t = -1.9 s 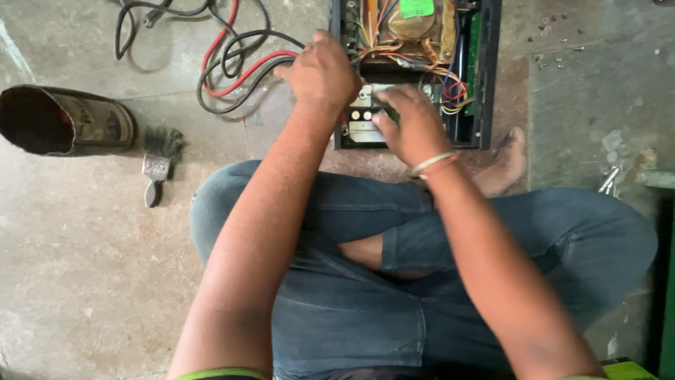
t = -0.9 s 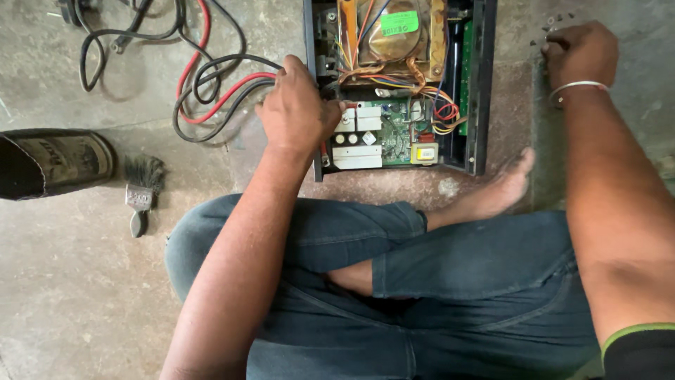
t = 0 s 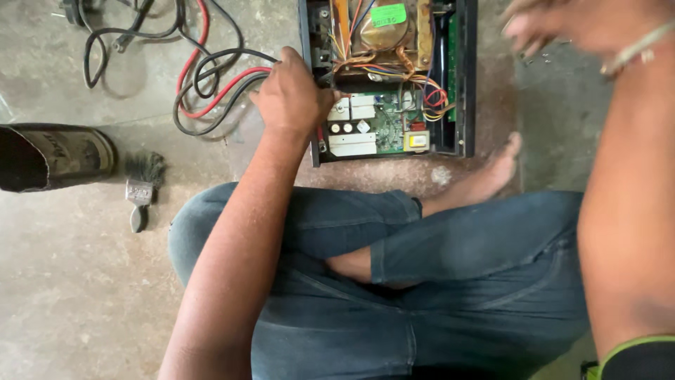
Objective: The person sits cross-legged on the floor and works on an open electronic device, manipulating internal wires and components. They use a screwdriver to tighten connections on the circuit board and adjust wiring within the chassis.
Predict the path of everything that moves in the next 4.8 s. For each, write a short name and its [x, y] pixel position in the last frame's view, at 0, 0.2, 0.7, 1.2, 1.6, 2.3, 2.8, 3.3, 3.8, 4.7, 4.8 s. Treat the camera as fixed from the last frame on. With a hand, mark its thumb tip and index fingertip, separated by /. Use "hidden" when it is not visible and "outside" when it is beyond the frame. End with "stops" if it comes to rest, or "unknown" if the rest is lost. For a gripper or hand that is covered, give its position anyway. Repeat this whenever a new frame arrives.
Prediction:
small metal screw: [509, 36] [371, 136] [343, 110] [338, 113] hidden hidden hidden hidden hidden hidden hidden
small metal washer: hidden hidden hidden hidden hidden hidden [555, 93] [539, 90] [420, 139] [338, 113] [337, 115]
left hand: [337, 95]/[293, 64] [327, 91]/[288, 61] [319, 84]/[287, 61] [323, 90]/[285, 61] [324, 92]/[286, 64] [332, 99]/[286, 65] [333, 102]/[287, 67] [331, 96]/[288, 64] [313, 78]/[279, 55] [325, 87]/[294, 64] [323, 83]/[293, 63]
right hand: [508, 49]/[501, 43] [383, 133]/[378, 125] [342, 111]/[342, 104] [337, 118]/[341, 109] [473, 109]/[473, 105] [575, 67]/[586, 61] [564, 91]/[581, 88] [541, 87]/[554, 90] [439, 141]/[430, 131] [331, 112]/[336, 109] [329, 120]/[337, 113]

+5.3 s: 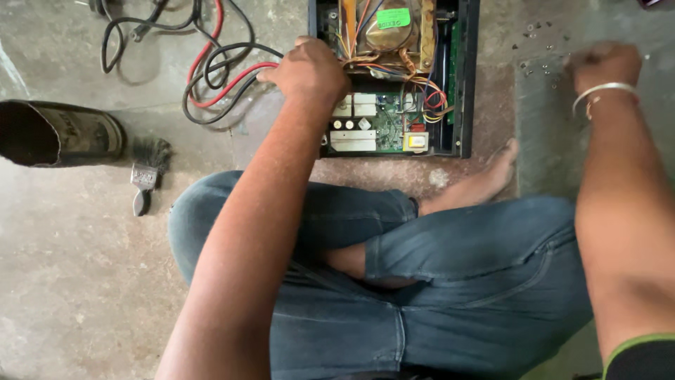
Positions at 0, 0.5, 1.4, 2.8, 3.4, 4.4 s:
small metal nut: hidden [549, 83] [345, 94] [344, 100] stops
left hand: [331, 73]/[298, 46] [335, 75]/[301, 49] [315, 57]/[300, 48] [319, 60]/[302, 49] stops
right hand: [568, 60]/[568, 58] [562, 76]/[571, 73] [346, 99]/[344, 90] [342, 104]/[348, 94] stops

